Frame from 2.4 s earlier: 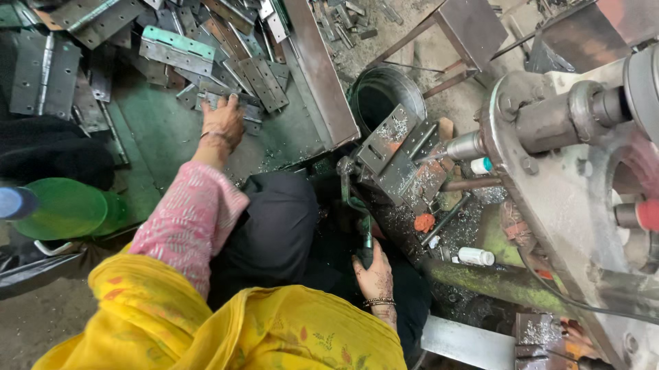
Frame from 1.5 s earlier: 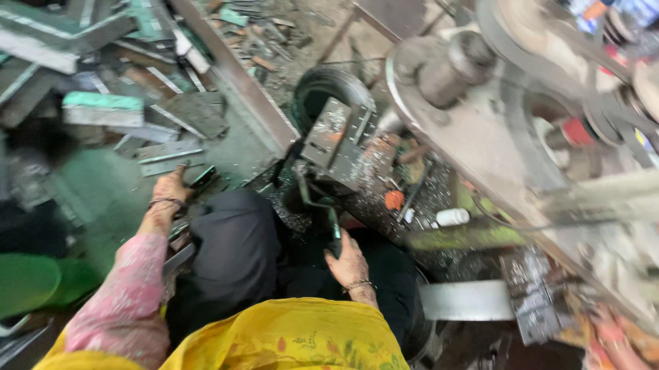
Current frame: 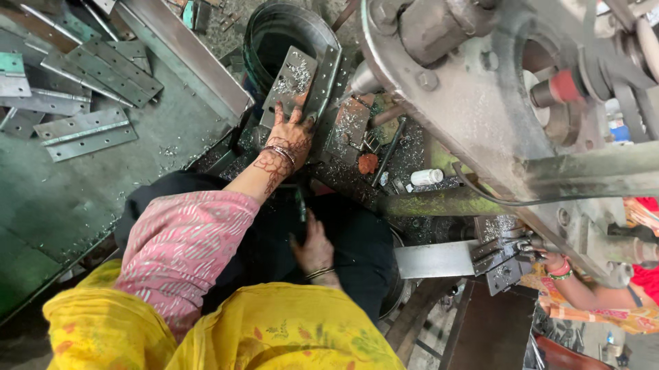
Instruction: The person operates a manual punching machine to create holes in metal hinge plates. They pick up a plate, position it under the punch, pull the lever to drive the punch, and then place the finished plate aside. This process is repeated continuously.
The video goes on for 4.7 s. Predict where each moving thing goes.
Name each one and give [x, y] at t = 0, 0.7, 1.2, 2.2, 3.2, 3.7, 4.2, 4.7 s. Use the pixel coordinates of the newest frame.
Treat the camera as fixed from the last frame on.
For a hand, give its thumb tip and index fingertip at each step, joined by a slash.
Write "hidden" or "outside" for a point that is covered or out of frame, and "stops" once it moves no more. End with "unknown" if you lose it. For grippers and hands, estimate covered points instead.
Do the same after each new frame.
dark green machine lever: [300, 200] [300, 199] [303, 192] [296, 201] [299, 197] [310, 193] [308, 187] [308, 187]
dark steel hinge: [322, 90] [322, 98] [317, 101] [324, 88] [328, 73] [317, 124] [325, 145] [345, 139]
left hand: [304, 145]/[314, 128] [309, 131]/[312, 112] [305, 139]/[304, 126] [310, 128]/[314, 113] [310, 111]/[315, 93] [302, 162]/[302, 150] [310, 151]/[319, 136] [308, 119]/[315, 104]
right hand: [290, 236]/[311, 209] [291, 233]/[312, 204] [300, 230]/[315, 200] [280, 236]/[299, 210] [289, 233]/[309, 204] [305, 229]/[321, 199] [321, 202]/[334, 181] [356, 165]/[368, 154]

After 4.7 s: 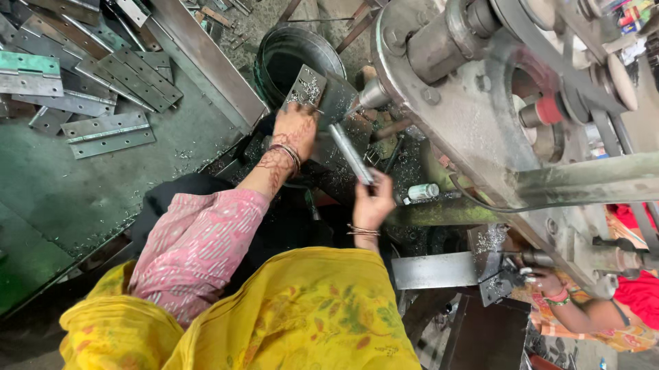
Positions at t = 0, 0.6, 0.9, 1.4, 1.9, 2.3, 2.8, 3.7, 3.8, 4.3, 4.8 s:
dark green machine lever: [311, 201] [311, 201] [311, 205] [301, 213] [300, 215] [303, 208] [304, 209] [302, 195] stops
dark steel hinge: [350, 154] [321, 141] [327, 137] [325, 132] [329, 119] [330, 114] [331, 110] hidden hidden hidden hidden
grey steel hinge: [108, 135] [108, 135] [108, 135] [108, 135] [108, 135] [108, 135] [108, 135] [108, 135] [108, 135] [157, 171] [147, 160]
left hand: [317, 134]/[323, 121] [302, 182]/[310, 158] [307, 161]/[315, 154] [309, 161]/[318, 147] [313, 152]/[313, 141] [316, 143]/[317, 135] [313, 154]/[315, 138] [243, 126]/[246, 120] [209, 132]/[206, 132] [162, 185]/[158, 170] [146, 173]/[128, 143]
right hand: [359, 179]/[371, 168] [314, 200]/[330, 166] [306, 237]/[325, 210] [289, 244]/[310, 219] [285, 244]/[305, 219] [299, 248]/[314, 216] [293, 245]/[314, 215] [305, 239]/[320, 212] [305, 237]/[319, 210] stops

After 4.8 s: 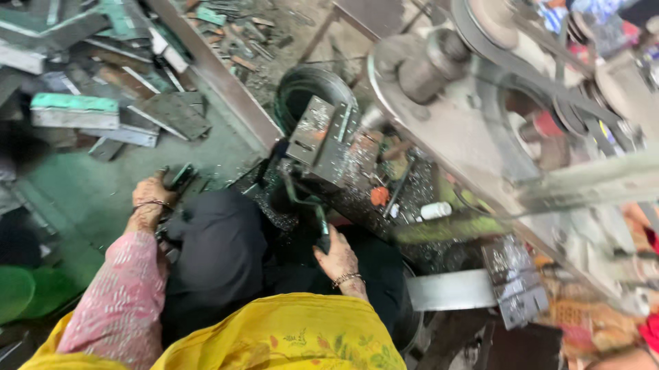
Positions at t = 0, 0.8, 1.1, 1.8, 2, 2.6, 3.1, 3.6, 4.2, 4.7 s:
dark green machine lever: [317, 211] [327, 219] [326, 217] [315, 234] [320, 228] [316, 232] [311, 239] [320, 227] [316, 227] [327, 228]
grey steel hinge: [179, 180] [349, 130] [349, 131] [344, 130] [345, 130] [342, 142] [345, 135] [344, 132] [342, 129] [337, 169]
left hand: [177, 193]/[164, 166] [324, 167]/[326, 163] [329, 198]/[326, 178] [327, 180]/[329, 172] [324, 181]/[324, 174] [332, 170]/[331, 159] [332, 168]/[335, 158] [332, 165]/[334, 149] [328, 158]/[330, 145] [323, 188]/[323, 177]
right hand: [315, 249]/[330, 224] [318, 252]/[334, 225] [317, 252]/[333, 225] [298, 267]/[317, 243] [310, 260]/[329, 234] [304, 261]/[324, 237] [298, 264]/[317, 242] [315, 260]/[330, 235] [309, 260]/[325, 235] [320, 256]/[335, 231]

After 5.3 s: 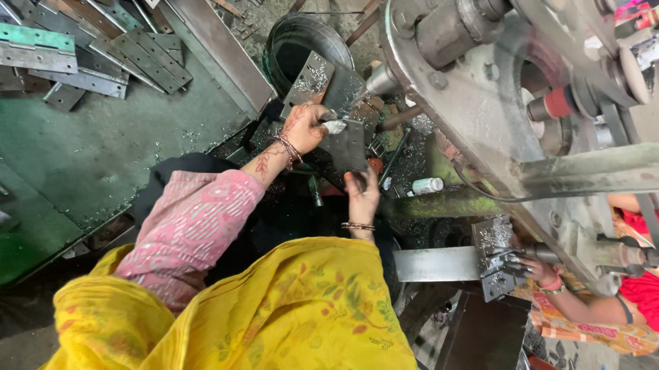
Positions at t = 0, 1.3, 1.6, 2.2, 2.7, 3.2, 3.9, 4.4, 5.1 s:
dark green machine lever: [314, 188] [304, 196] [309, 189] [309, 186] [301, 196] [301, 199] [300, 177] [296, 167] [300, 170]
grey steel hinge: [347, 146] [332, 112] [331, 107] [333, 96] [338, 93] [342, 83] hidden hidden hidden
hinge with turquoise leaf: [37, 49] [37, 49] [37, 49] [37, 49] [37, 49] [37, 49] [37, 49] [22, 44] [126, 85]
bunch of dark hinges: hidden hidden hidden hidden hidden hidden hidden [51, 61] [144, 118]
left hand: [326, 130]/[332, 122] [315, 141]/[315, 131] [317, 135]/[317, 122] [318, 125]/[318, 115] [319, 137]/[316, 123] [324, 123]/[322, 105] [201, 83]/[198, 78] [47, 46]/[33, 34] [142, 146]/[136, 141]
right hand: [348, 176]/[359, 164] [290, 226]/[310, 202] [303, 226]/[320, 199] [302, 225]/[318, 195] [287, 228]/[308, 202] [290, 229]/[310, 204] [303, 215]/[317, 190] stops

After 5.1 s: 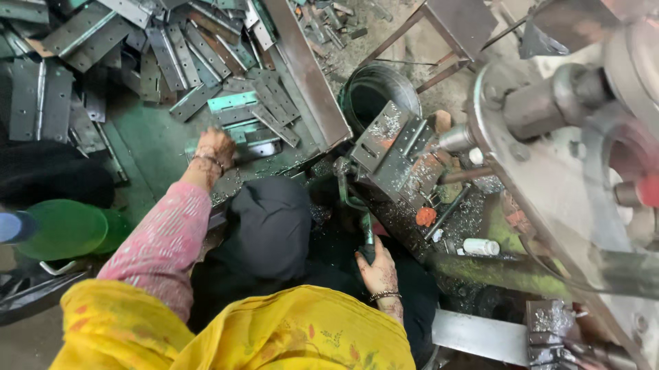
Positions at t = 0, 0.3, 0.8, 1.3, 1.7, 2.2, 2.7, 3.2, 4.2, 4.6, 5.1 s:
dark green machine lever: [364, 212] [367, 217] [373, 217] [374, 225] [368, 229] [364, 233] [356, 238] [356, 238] [362, 235] [353, 240] [366, 231]
dark grey steel hinge: [250, 150] [246, 131] [375, 158] [414, 146] [413, 144] [419, 142] [409, 155] [417, 145] [420, 143] [422, 142] [411, 148]
bunch of dark hinges: [245, 136] [259, 148] stops
left hand: [228, 155]/[225, 149] [221, 148]/[230, 138] [381, 144]/[391, 133] [375, 192]/[382, 177] [379, 193]/[381, 183] [383, 187]/[386, 176] [388, 181]/[392, 164] [396, 169]/[400, 162] [395, 167]/[398, 157] [396, 171]/[402, 157] [387, 178]/[392, 165]
right hand: [357, 254]/[374, 234] [358, 255]/[376, 235] [360, 253]/[381, 233] [359, 256]/[381, 234] [353, 260]/[374, 240] [345, 259]/[370, 240] [331, 267]/[356, 248] [338, 263]/[363, 245] [347, 262]/[369, 242] [336, 261]/[359, 245] [355, 265]/[374, 242]

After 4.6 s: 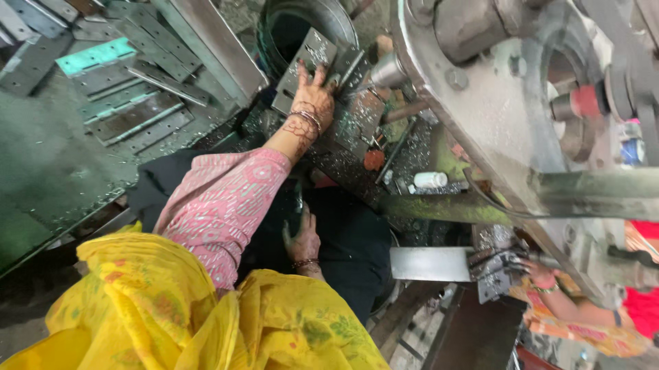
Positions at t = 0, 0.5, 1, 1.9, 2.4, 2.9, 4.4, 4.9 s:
dark green machine lever: [299, 195] [308, 183] [313, 183] [318, 184] [315, 180] [310, 189] [298, 192] [303, 185]
dark grey steel hinge: [350, 70] [339, 79] [328, 118] [336, 130] [332, 106] [339, 105] [345, 77] [337, 73]
left hand: [328, 110]/[333, 93] [319, 121]/[323, 103] [315, 150]/[315, 138] [317, 123]/[323, 107] [317, 133]/[325, 118] [321, 126]/[328, 116] [328, 115]/[329, 104] [322, 113]/[323, 97]
right hand: [286, 220]/[307, 198] [304, 221]/[320, 193] [306, 219]/[324, 190] [337, 165]/[341, 149] [306, 215]/[326, 183] [297, 222]/[319, 196] [284, 222]/[306, 198] [296, 222]/[314, 193]

